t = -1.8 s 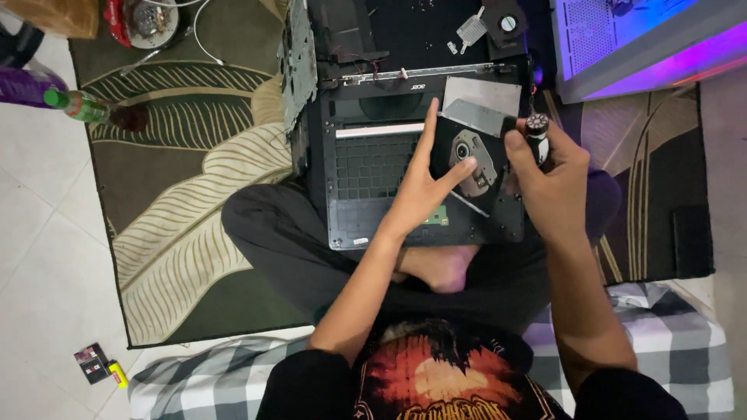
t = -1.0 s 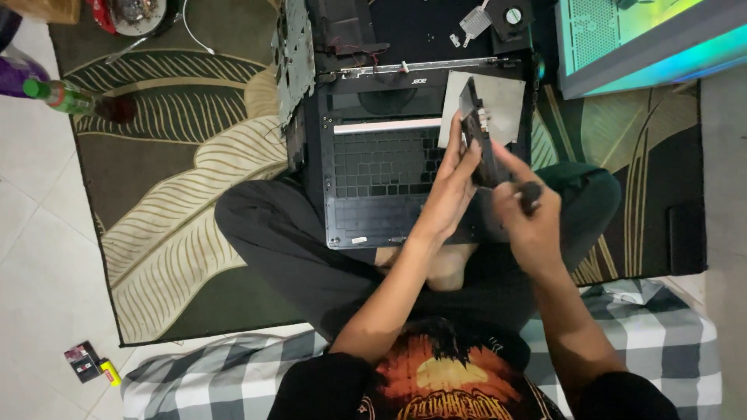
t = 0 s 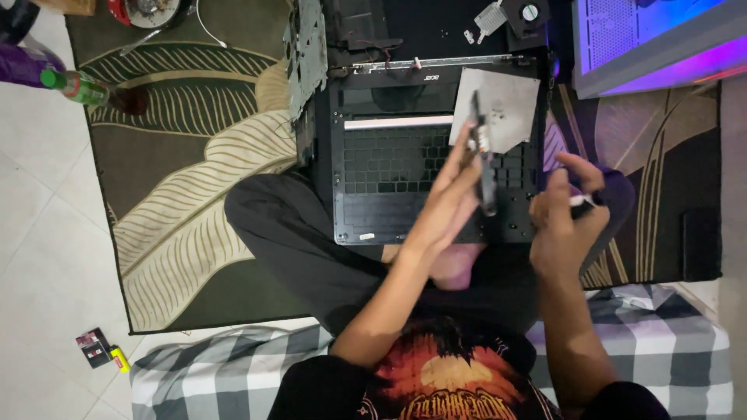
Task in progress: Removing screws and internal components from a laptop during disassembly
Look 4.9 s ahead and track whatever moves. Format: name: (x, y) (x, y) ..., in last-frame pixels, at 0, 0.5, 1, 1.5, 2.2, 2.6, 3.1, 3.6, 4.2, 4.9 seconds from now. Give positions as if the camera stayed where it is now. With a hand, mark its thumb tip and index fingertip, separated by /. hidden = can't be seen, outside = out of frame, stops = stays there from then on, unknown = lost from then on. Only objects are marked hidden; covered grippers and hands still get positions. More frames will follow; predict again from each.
black and silver optical drive: (482, 152) (366, 173) (366, 173) (370, 173) (378, 174) (379, 174) (379, 174) (384, 179) (416, 165) (424, 162)
black and white screwdriver: (577, 207) (486, 146) (471, 148) (534, 53) (478, 24) (473, 51) (487, 42) (556, 50) (545, 184) (433, 208)
left hand: (480, 168)/(470, 123) (366, 185)/(356, 145) (366, 183)/(357, 142) (369, 183)/(357, 140) (374, 181)/(358, 142) (372, 183)/(357, 143) (375, 182)/(358, 143) (381, 187)/(357, 142) (408, 175)/(386, 144) (400, 188)/(416, 154)
right hand: (556, 177)/(555, 164) (484, 136)/(478, 139) (464, 141)/(464, 140) (501, 55)/(519, 44) (450, 38)/(456, 25) (438, 56)/(451, 50) (459, 38)/(459, 45) (511, 52)/(499, 64) (522, 206)/(510, 188) (474, 231)/(454, 209)

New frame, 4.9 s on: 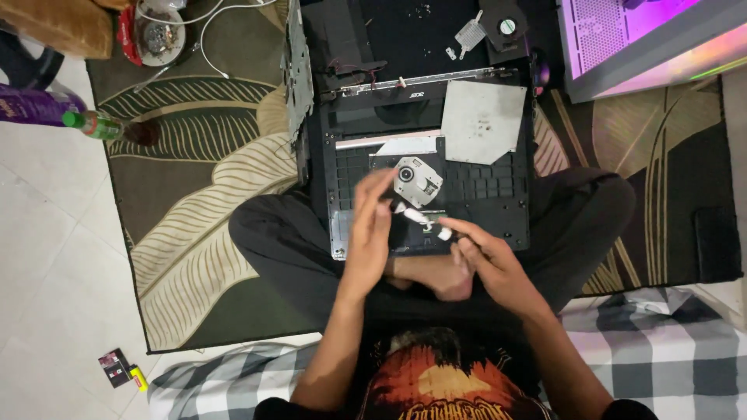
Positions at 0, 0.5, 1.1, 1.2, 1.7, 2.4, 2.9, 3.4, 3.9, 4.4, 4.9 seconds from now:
black and white screwdriver: (423, 220) (390, 225) (367, 185) (364, 184) (360, 182) (356, 182) (357, 181) (364, 186) (375, 196) (478, 190) (463, 218)
left hand: (383, 204)/(398, 171) (393, 218)/(390, 204) (370, 171)/(369, 174) (368, 171)/(367, 174) (370, 171)/(367, 176) (367, 173)/(363, 177) (353, 168)/(352, 171) (360, 170)/(356, 173) (375, 178)/(369, 177) (421, 194)/(418, 160) (436, 208)/(422, 162)
right hand: (463, 241)/(443, 221) (454, 239)/(446, 224) (423, 95)/(426, 94) (415, 94)/(414, 92) (404, 41)/(394, 40) (385, 49)/(382, 50) (421, 184)/(412, 179) (418, 190)/(409, 184) (418, 217)/(424, 197) (475, 204)/(478, 201) (438, 208)/(443, 199)

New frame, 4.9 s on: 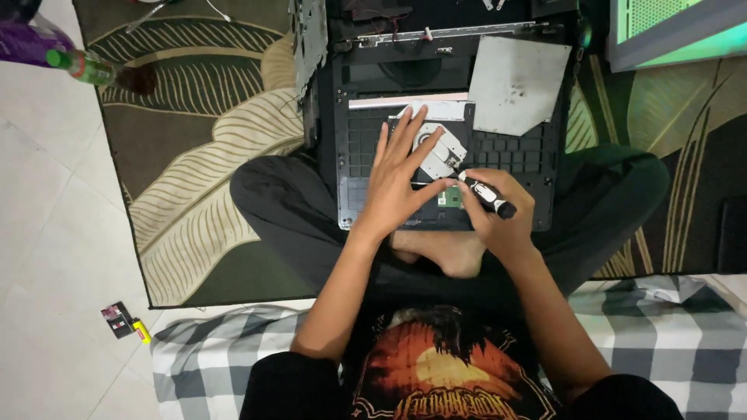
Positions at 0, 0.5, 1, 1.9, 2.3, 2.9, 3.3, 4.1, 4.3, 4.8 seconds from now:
black and silver optical drive: (433, 145) (434, 145) (434, 146) (435, 145) (433, 151) (434, 143) (469, 122) (462, 145) (525, 139) (564, 169)
black and white screwdriver: (487, 195) (478, 198) (480, 207) (493, 201) (449, 154) stops
left hand: (457, 181)/(446, 129) (455, 182)/(445, 130) (458, 182)/(445, 129) (447, 196)/(459, 124) (444, 202)/(458, 118) (463, 193)/(437, 100) (511, 168)/(451, 79) (381, 120)/(457, 79) (381, 121)/(465, 79) outside
right hand: (459, 182)/(466, 172) (451, 185)/(459, 174) (459, 189)/(465, 177) (510, 186)/(497, 159) (507, 187)/(498, 160) (485, 192)/(485, 163) (453, 208)/(493, 138) (486, 192)/(466, 169) (531, 171)/(543, 142) (568, 204)/(587, 165)

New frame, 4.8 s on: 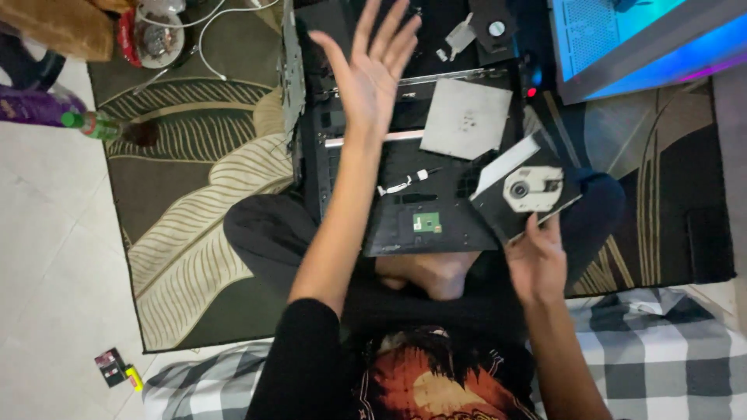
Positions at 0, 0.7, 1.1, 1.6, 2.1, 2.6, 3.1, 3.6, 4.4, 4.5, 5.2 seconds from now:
black and silver optical drive: (525, 189) (541, 210) (543, 208) (528, 199) (380, 214) (361, 208) (388, 173) stops
black and white screwdriver: (404, 183) (404, 183) (404, 183) (404, 183) (404, 183) (424, 172) (473, 154) (456, 157) (453, 159) stops
left hand: (315, 44)/outside outside outside (418, 30)/(445, 18) (363, 212)/(356, 190) (364, 218)/(334, 186) (387, 167)/(363, 145) (382, 160)/(364, 142) stops
right hand: (528, 219)/(542, 184) (546, 241)/(555, 203) (546, 237)/(560, 200) (537, 227)/(537, 193) (435, 189)/(427, 169) (435, 176)/(436, 166) (467, 156)/(461, 151) (446, 162)/(442, 157) stops

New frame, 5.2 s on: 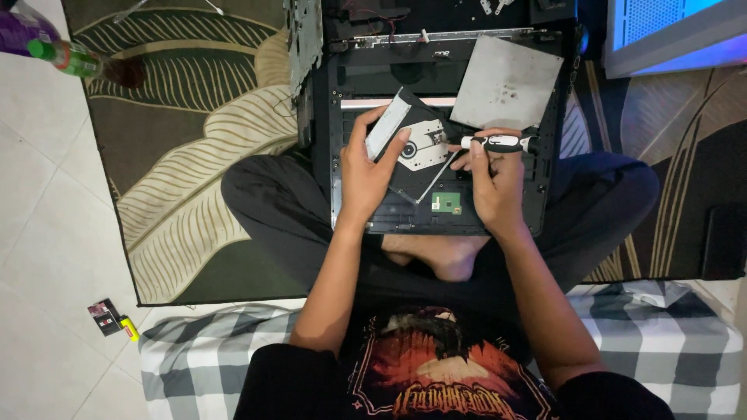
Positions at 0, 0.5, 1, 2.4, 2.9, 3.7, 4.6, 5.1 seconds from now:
black and white screwdriver: (495, 144) (493, 144) (482, 158) (461, 148) (447, 157) (472, 163) (456, 163) (463, 159)
left hand: (411, 132)/(390, 107) (411, 133)/(390, 108) (403, 137)/(383, 125) (389, 134)/(383, 125) (392, 136)/(382, 125) (413, 152)/(384, 108) (411, 151)/(382, 106) (401, 143)/(384, 108)
right hand: (478, 143)/(473, 138) (477, 144)/(474, 137) (460, 148)/(468, 140) (448, 136)/(452, 137) (425, 147)/(432, 145) (457, 150)/(453, 138) (431, 154)/(432, 147) (433, 152)/(433, 144)

